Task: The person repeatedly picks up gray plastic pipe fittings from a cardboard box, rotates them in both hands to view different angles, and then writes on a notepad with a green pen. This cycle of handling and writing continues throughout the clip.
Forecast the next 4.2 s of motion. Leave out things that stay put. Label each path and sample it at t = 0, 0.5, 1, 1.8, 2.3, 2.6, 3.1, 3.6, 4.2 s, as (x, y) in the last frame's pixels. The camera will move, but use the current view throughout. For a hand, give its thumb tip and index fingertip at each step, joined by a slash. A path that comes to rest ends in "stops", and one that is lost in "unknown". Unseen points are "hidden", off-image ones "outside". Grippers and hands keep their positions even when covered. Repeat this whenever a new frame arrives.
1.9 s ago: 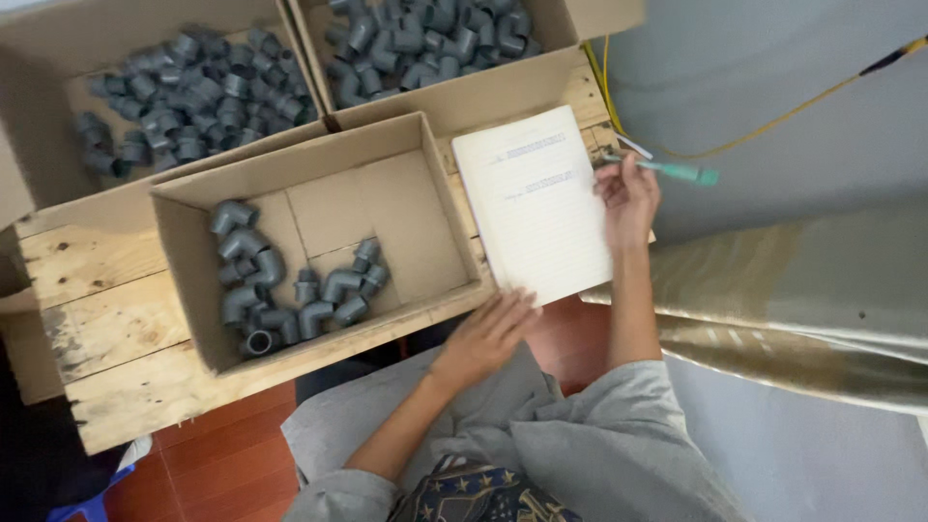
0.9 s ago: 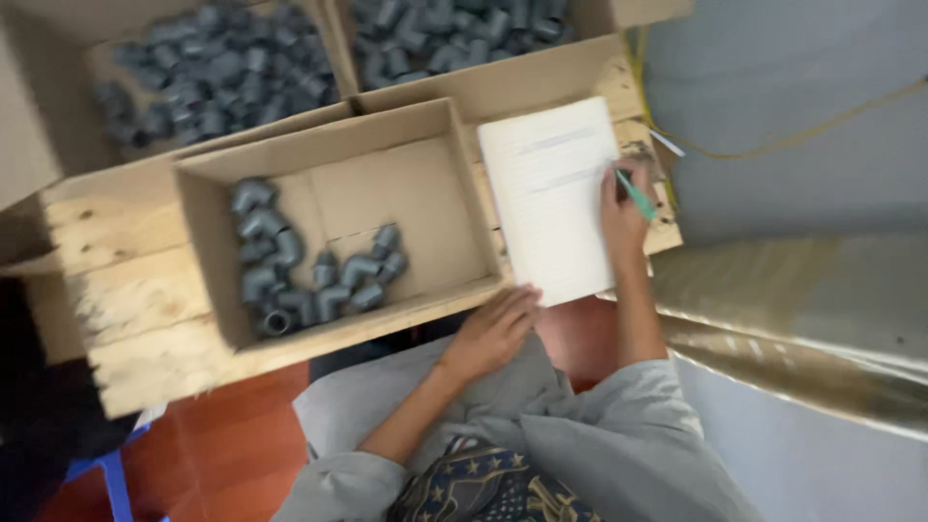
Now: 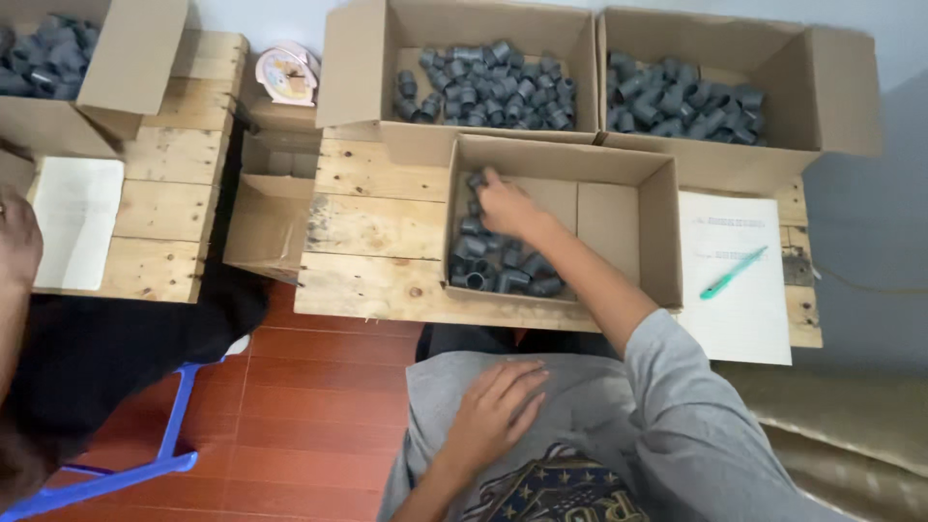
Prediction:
gray plastic elbow fitting: (483, 203) (550, 245) (559, 241) (542, 249) (549, 246) (549, 252) (549, 245) (549, 249) (556, 246)
left hand: (542, 397)/(547, 377) (551, 268)/(543, 227) (553, 259)/(557, 235) (549, 258)/(557, 226) (551, 260)/(549, 225) (548, 262)/(549, 239) (555, 262)/(549, 214) (551, 260)/(558, 233) (545, 264)/(547, 242)
right hand: (487, 212)/(486, 200) (543, 259)/(560, 228) (556, 263)/(567, 225) (547, 268)/(550, 231) (559, 254)/(554, 220) (554, 261)/(548, 230) (563, 254)/(553, 244) (565, 251)/(554, 241) (552, 261)/(560, 222)

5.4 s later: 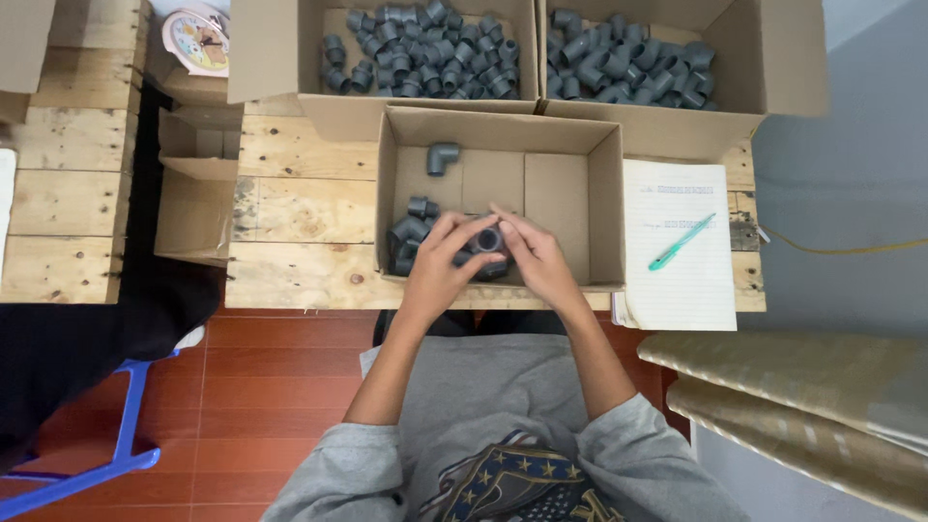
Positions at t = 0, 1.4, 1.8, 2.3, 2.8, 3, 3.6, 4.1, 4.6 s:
green pen: (682, 242) (685, 245) (806, 230) (770, 251) (762, 250) (769, 255) (678, 240) stops
gray plastic elbow fitting: (441, 157) (441, 157) (441, 157) (441, 157) (441, 157) (441, 157) (444, 153) (463, 186) (502, 234)
left hand: (497, 257)/(496, 218) (505, 253)/(513, 235) (634, 346)/(654, 335) (608, 324)/(634, 310) (615, 323)/(639, 309) (615, 329)/(637, 315) (459, 191)/(448, 161) (462, 206)/(455, 176) (490, 246)/(492, 222)
right hand: (502, 223)/(487, 208) (690, 211)/(721, 200) (773, 231)/(785, 215) (722, 224)/(730, 231) (721, 226)/(726, 235) (730, 225)/(735, 230) (698, 250)/(703, 222) (644, 241)/(659, 212) (495, 252)/(509, 210)

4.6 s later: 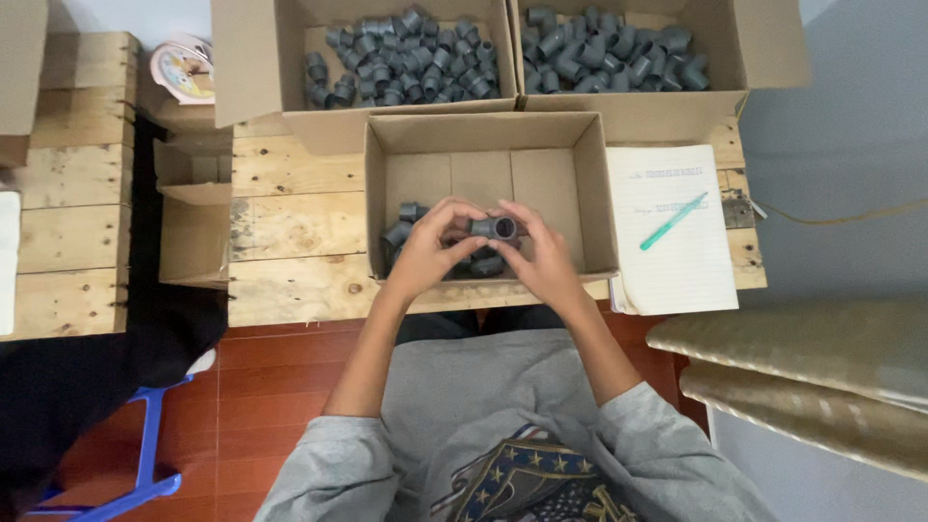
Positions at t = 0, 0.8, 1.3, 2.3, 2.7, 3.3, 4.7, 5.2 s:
gray plastic elbow fitting: (494, 228) (481, 232) (482, 233) (474, 237) (481, 241) (484, 230) stops
left hand: (484, 241)/(484, 217) (484, 247)/(487, 218) (485, 250)/(490, 220) (483, 253)/(488, 202) (477, 262)/(486, 211) (478, 243)/(483, 213) stops
right hand: (489, 247)/(499, 203) (492, 241)/(485, 216) (497, 243)/(488, 214) (483, 252)/(474, 226) (476, 265)/(475, 228) (495, 243)/(502, 224) (494, 245)/(493, 217) (494, 242)/(500, 211)

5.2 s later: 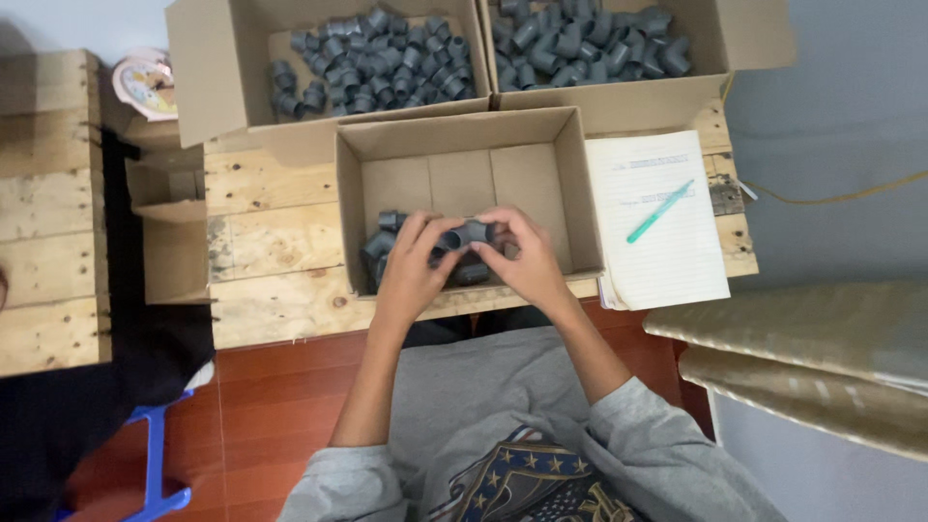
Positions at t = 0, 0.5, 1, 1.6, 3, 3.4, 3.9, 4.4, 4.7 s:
green pen: (660, 212) (660, 212) (660, 212) (793, 200) (760, 200) (762, 203) (661, 217) (632, 220) (632, 220)
gray plastic elbow fitting: (465, 235) (649, 62) hidden hidden hidden hidden hidden hidden hidden
left hand: (465, 251)/(462, 222) (463, 245)/(460, 221) (463, 242)/(460, 223) (622, 326)/(641, 307) (613, 312)/(629, 296) (609, 314)/(626, 298) (587, 364)/(601, 344) (468, 371)/(470, 361) (442, 379)/(444, 366)
right hand: (476, 245)/(480, 214) (657, 78)/(673, 77) (681, 172)/(694, 160) (739, 205)/(738, 190) (713, 182)/(698, 203) (717, 192)/(698, 213) (674, 206)/(671, 186) (601, 189)/(601, 163) (384, 263)/(381, 235)

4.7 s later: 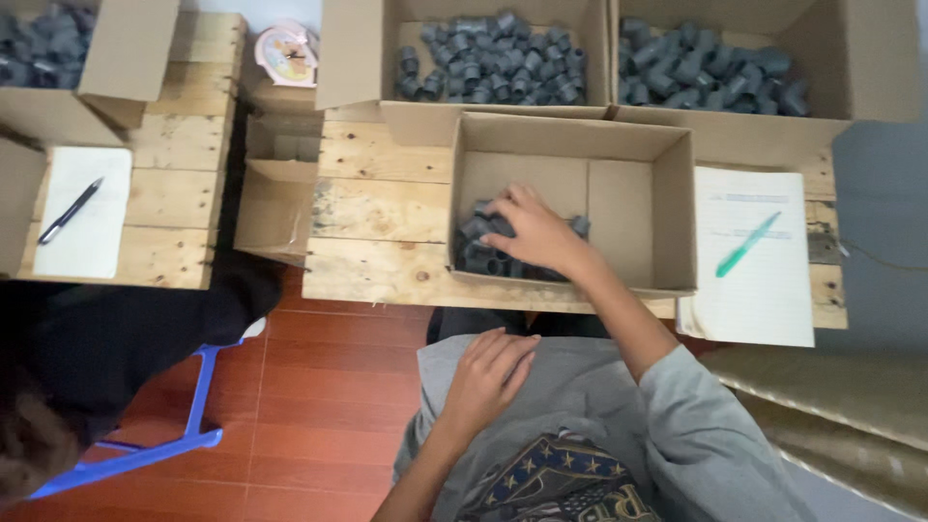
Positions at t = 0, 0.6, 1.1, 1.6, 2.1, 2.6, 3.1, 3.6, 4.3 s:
gray plastic elbow fitting: (500, 226) (530, 212) (533, 207) (532, 201) (533, 205) (534, 209) (529, 213) (533, 211) (537, 213)
left hand: (532, 355)/(536, 343) (515, 261)/(510, 230) (534, 218)/(539, 188) (529, 212)/(533, 176) (535, 223)/(531, 173) (536, 224)/(547, 195) (542, 227)/(538, 202) (544, 228)/(541, 200) (535, 225)/(539, 199)
right hand: (483, 239)/(484, 213) (535, 224)/(534, 196) (543, 214)/(538, 180) (550, 203)/(541, 171) (555, 202)/(541, 184) (556, 202)/(542, 190) (548, 207)/(553, 171) (553, 204)/(562, 187) (540, 225)/(544, 194)

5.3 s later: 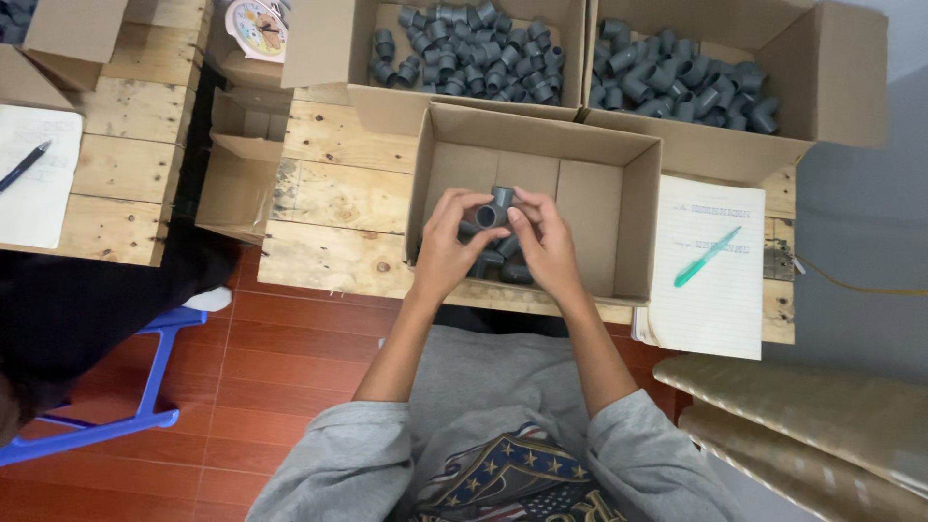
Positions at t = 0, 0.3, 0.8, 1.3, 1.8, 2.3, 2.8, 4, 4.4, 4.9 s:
gray plastic elbow fitting: (493, 212) (493, 217) (500, 216) (492, 204) (490, 210) (493, 212) (493, 207) (517, 202) (734, 106) hidden
left hand: (506, 230)/(491, 196) (496, 227)/(501, 199) (492, 225)/(504, 192) (492, 216)/(489, 178) (491, 228)/(496, 186) (496, 228)/(491, 199) (491, 219)/(496, 191) (509, 228)/(506, 184) (501, 222)/(502, 195) (513, 238)/(521, 226)
right hand: (515, 213)/(515, 189) (484, 238)/(494, 203) (506, 223)/(504, 196) (499, 225)/(502, 189) (499, 219)/(493, 204) (500, 224)/(510, 190) (493, 220)/(504, 191) (518, 196)/(521, 188) (739, 108)/(751, 128) (721, 230)/(736, 224)

